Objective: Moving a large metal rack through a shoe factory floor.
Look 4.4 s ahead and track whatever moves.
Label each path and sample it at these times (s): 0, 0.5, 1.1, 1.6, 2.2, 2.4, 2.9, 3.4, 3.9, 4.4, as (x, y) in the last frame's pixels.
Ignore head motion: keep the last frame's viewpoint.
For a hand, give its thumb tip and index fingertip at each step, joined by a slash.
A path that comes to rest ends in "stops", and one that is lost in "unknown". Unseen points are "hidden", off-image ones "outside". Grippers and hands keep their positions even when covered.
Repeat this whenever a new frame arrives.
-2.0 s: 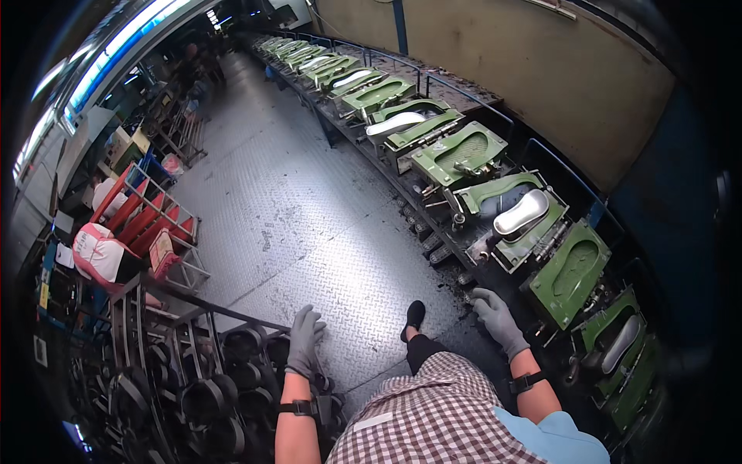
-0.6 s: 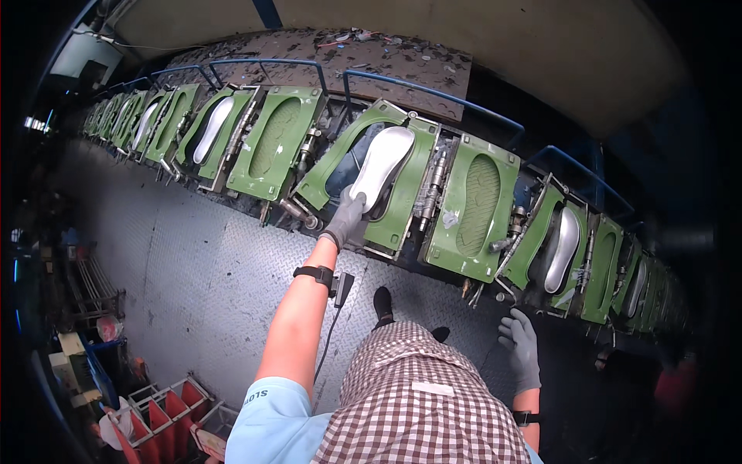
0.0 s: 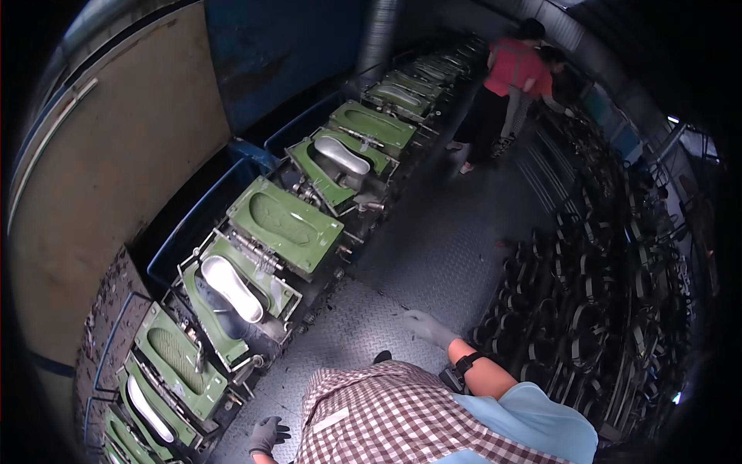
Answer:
left hand: (275, 419)/(280, 419) (425, 230)/(421, 223) (472, 173)/(470, 170) (482, 167)/(480, 169) (477, 153)/(473, 156) (484, 144)/(481, 147) (493, 139)/(489, 142) (508, 144)/(504, 146) (510, 141)/(506, 144) (513, 145)/(512, 147)
right hand: (405, 321)/(402, 316) (485, 321)/(486, 324) (488, 311)/(479, 311) (496, 275)/(495, 275) (521, 192)/(516, 195) (526, 191)/(524, 197) (529, 178)/(526, 183) (540, 187)/(537, 188) (540, 193)/(537, 195) (536, 196)/(533, 194)

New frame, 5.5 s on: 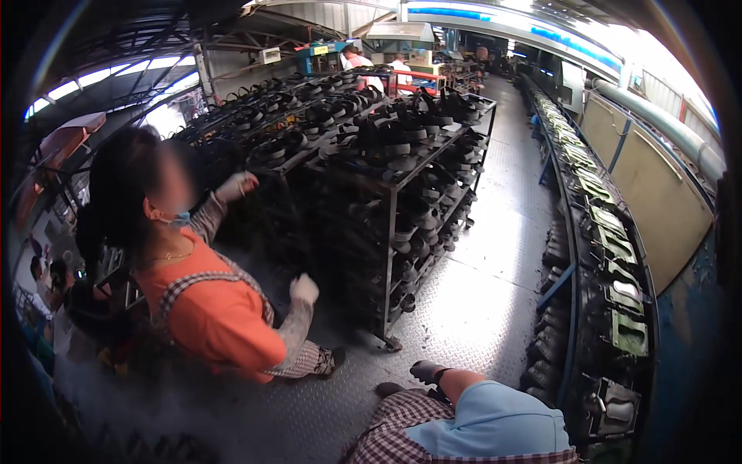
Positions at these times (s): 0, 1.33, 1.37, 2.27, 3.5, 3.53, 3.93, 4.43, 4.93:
left hand: (304, 330)/(302, 328) outside outside unknown
right hand: (412, 371)/(413, 376) (240, 417)/(243, 418) (231, 419)/(233, 418) unknown

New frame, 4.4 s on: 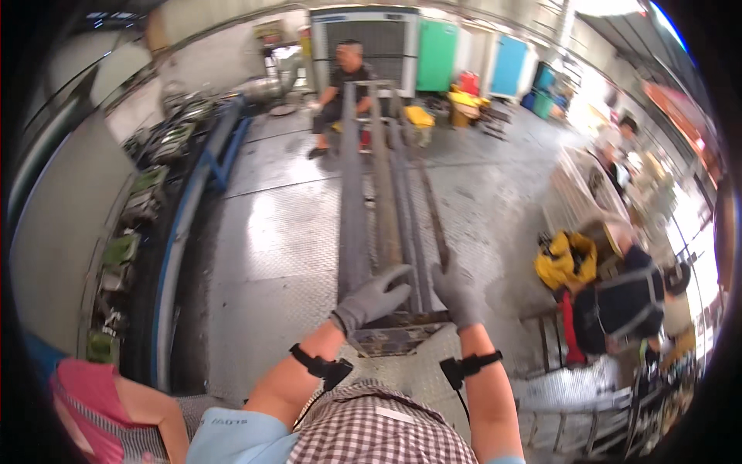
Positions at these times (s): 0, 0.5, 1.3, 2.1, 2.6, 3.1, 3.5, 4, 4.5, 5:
left hand: (407, 285)/(407, 267) (406, 283)/(407, 265) (409, 270)/(410, 255) (394, 276)/(398, 260) (399, 281)/(402, 269) (403, 282)/(405, 268) (405, 282)/(406, 267) (405, 281)/(406, 266) (403, 278)/(405, 264) (403, 274)/(405, 262)

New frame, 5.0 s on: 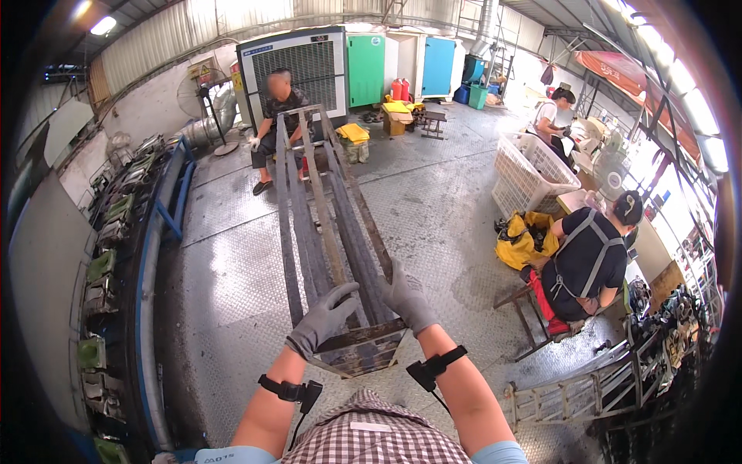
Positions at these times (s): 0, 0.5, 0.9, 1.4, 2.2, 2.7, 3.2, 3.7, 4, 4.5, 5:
long empty metal rack on wheels: (330, 232) (346, 247) stops

